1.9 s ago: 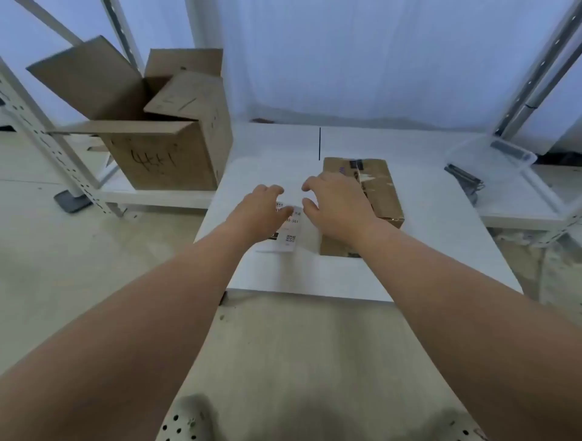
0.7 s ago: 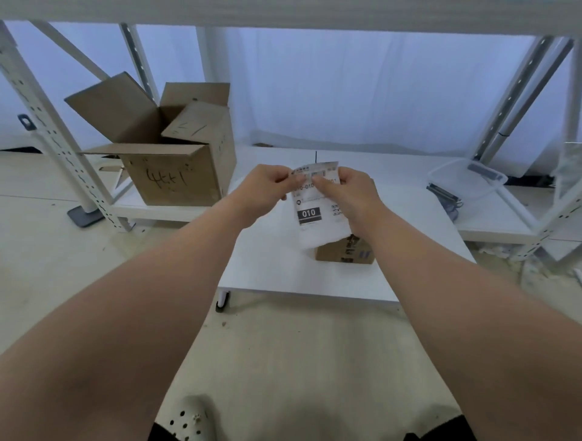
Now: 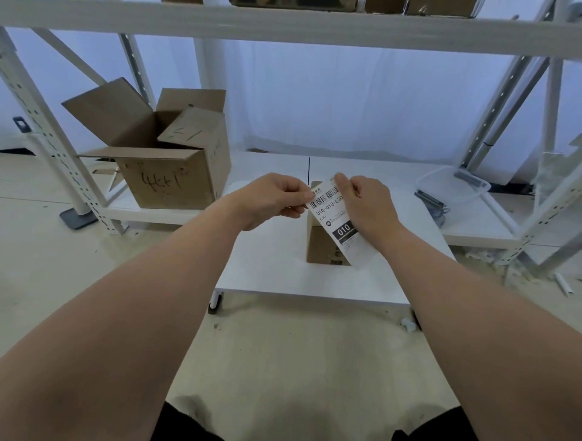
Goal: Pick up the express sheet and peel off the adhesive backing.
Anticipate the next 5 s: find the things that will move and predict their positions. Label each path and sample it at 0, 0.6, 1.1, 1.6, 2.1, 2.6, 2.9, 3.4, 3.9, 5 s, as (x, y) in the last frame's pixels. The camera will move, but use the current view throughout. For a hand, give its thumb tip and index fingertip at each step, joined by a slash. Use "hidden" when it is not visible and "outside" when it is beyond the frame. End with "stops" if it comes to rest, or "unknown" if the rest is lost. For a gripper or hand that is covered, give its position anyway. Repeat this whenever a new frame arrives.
white printed shipping label with backing: (338, 221) (321, 208) (308, 222) (305, 215) (307, 214) (320, 201) (320, 201) (320, 203) (325, 229) (319, 241)
left hand: (314, 196)/(315, 204) (303, 184)/(300, 194) (301, 180)/(301, 185) (303, 176)/(306, 185) (303, 176)/(307, 185) (314, 176)/(309, 184) (309, 181)/(308, 186) (310, 175)/(310, 186) (303, 195)/(303, 199) (297, 194)/(303, 200)
right hand: (338, 171)/(347, 203) (310, 189)/(309, 185) (309, 184)/(305, 184) (310, 181)/(307, 180) (313, 179)/(308, 178) (311, 185)/(310, 180) (317, 192)/(307, 177) (315, 191)/(306, 179) (315, 193)/(313, 170) (301, 203)/(298, 212)

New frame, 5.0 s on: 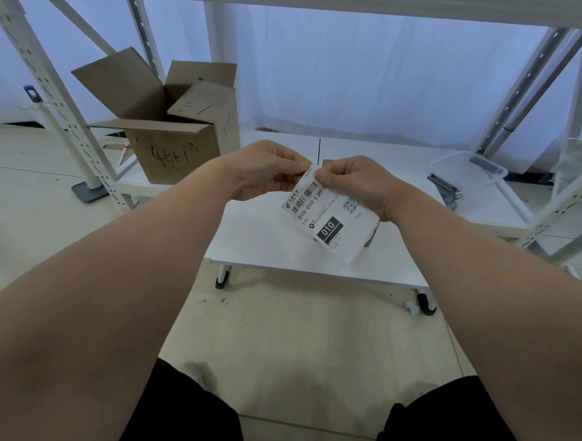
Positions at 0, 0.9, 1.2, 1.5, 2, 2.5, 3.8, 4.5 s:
white printed shipping label with backing: (330, 215) (309, 186) (307, 194) (296, 195) (295, 188) (308, 171) (313, 189) (311, 191)
left hand: (309, 167)/(315, 174) (311, 159)/(315, 163) (312, 164)/(314, 165) (317, 167)/(313, 169) (320, 168)/(317, 166) (327, 157)/(321, 152) stops
right hand: (313, 177)/(309, 186) (316, 163)/(312, 166) (317, 164)/(311, 165) (317, 159)/(309, 167) (326, 164)/(318, 162) (329, 157)/(321, 155) (329, 163)/(326, 154) (331, 160)/(330, 149)

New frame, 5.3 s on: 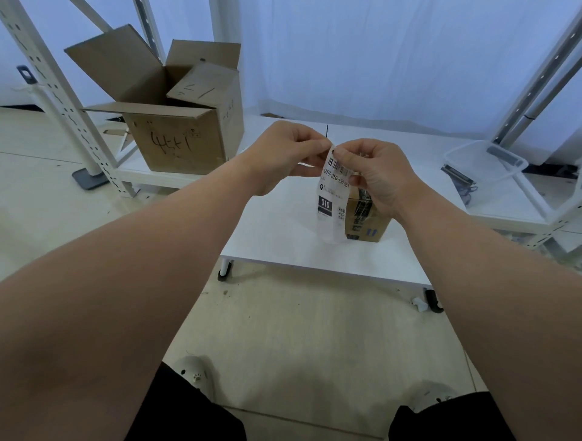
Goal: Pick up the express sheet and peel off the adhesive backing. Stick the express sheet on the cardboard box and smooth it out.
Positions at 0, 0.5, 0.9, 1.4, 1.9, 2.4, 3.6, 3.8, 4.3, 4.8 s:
white printed shipping label with backing: (333, 195) (332, 200) (333, 199) (335, 200) (324, 190) (324, 183) (329, 175) (333, 177) (344, 178) (344, 179)
left hand: (326, 146)/(331, 155) (327, 154)/(326, 163) (322, 156)/(325, 165) (325, 156)/(326, 166) (335, 154)/(324, 156) (337, 155)/(333, 153) (319, 146)/(311, 130) (319, 147)/(316, 148) (315, 150)/(321, 157) (319, 153)/(321, 158)
right hand: (332, 152)/(334, 155) (326, 160)/(330, 161) (327, 159)/(329, 158) (329, 159)/(334, 153) (335, 152)/(341, 149) (343, 151)/(343, 155) (349, 146)/(358, 148) (359, 146)/(364, 152) (337, 147)/(341, 149) (336, 147)/(340, 149)

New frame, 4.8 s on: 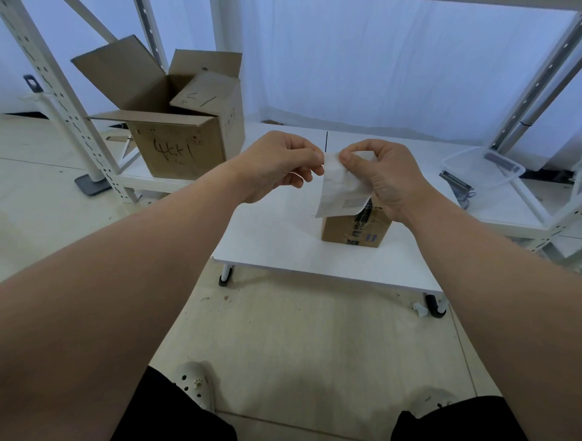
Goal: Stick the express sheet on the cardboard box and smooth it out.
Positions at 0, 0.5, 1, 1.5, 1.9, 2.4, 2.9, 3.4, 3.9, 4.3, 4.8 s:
white printed shipping label with backing: (344, 186) (332, 189) (309, 119) (311, 115) (303, 114) (321, 132) (295, 185) (299, 197) (307, 195) (325, 197) (331, 196)
left hand: (320, 161)/(321, 166) (318, 154)/(319, 161) (329, 146)/(326, 150) (330, 149)/(326, 149) (330, 147)/(327, 150) (331, 145)/(336, 128) (328, 141)/(333, 135) (324, 153)/(324, 154) (333, 154)/(333, 155) (338, 161)/(335, 161) (328, 147)/(326, 159)
right hand: (336, 155)/(340, 157) (336, 156)/(350, 145) (332, 142)/(326, 149) (341, 154)/(334, 140) (334, 145)/(328, 145) (334, 151)/(328, 143) (334, 148)/(328, 149) (330, 157)/(332, 160) (337, 160)/(332, 163) (343, 162)/(341, 165) (347, 138)/(350, 148)

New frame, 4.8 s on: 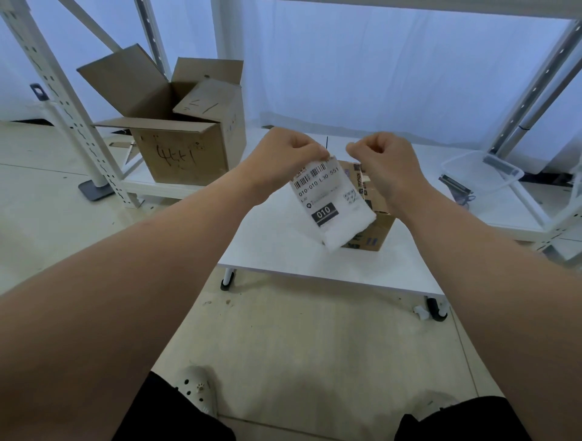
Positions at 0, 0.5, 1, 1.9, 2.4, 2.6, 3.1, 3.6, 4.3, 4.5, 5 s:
white printed shipping label with backing: (331, 201) (333, 192) (339, 185) (331, 151) (339, 132) (337, 134) (351, 131) (358, 133) (356, 130) (346, 133) (324, 159)
left hand: (328, 153)/(326, 164) (335, 162)/(344, 161) (331, 166)/(325, 172) (326, 138)/(322, 143) (343, 136)/(336, 146) (334, 134)/(333, 143) (317, 137)/(318, 142) (329, 150)/(328, 155) (320, 145)/(322, 151) (315, 145)/(319, 154) (306, 155)/(305, 165)
right hand: (346, 144)/(349, 153) (338, 158)/(340, 163) (326, 164)/(330, 174) (335, 137)/(328, 148) (338, 141)/(340, 146) (338, 138)/(337, 147) (338, 143)/(337, 152) (336, 141)/(332, 153) (334, 138)/(333, 145) (333, 142)/(334, 145) (332, 160)/(338, 160)

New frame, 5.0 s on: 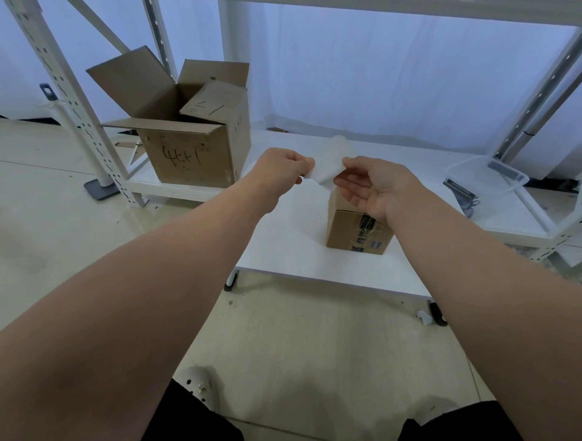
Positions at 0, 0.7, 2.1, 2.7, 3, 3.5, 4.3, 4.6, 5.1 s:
white printed shipping label with backing: (331, 162) (334, 125) (341, 160) (329, 189) (323, 183) (320, 183) (319, 179) (317, 178) (322, 160)
left hand: (312, 159)/(312, 168) (316, 134)/(316, 141) (324, 166)/(317, 160) (333, 167)/(327, 155) (318, 165)/(311, 157) (308, 167)/(304, 171) (292, 171)/(290, 176) (285, 173)/(284, 176) (283, 134)/(288, 149)
right hand: (339, 163)/(344, 164) (336, 145)/(342, 149) (342, 158)/(349, 158) (326, 164)/(331, 167) (339, 162)/(346, 165) (338, 161)/(344, 165) (341, 165)/(344, 167) (339, 165)/(342, 168) (351, 153)/(352, 159)

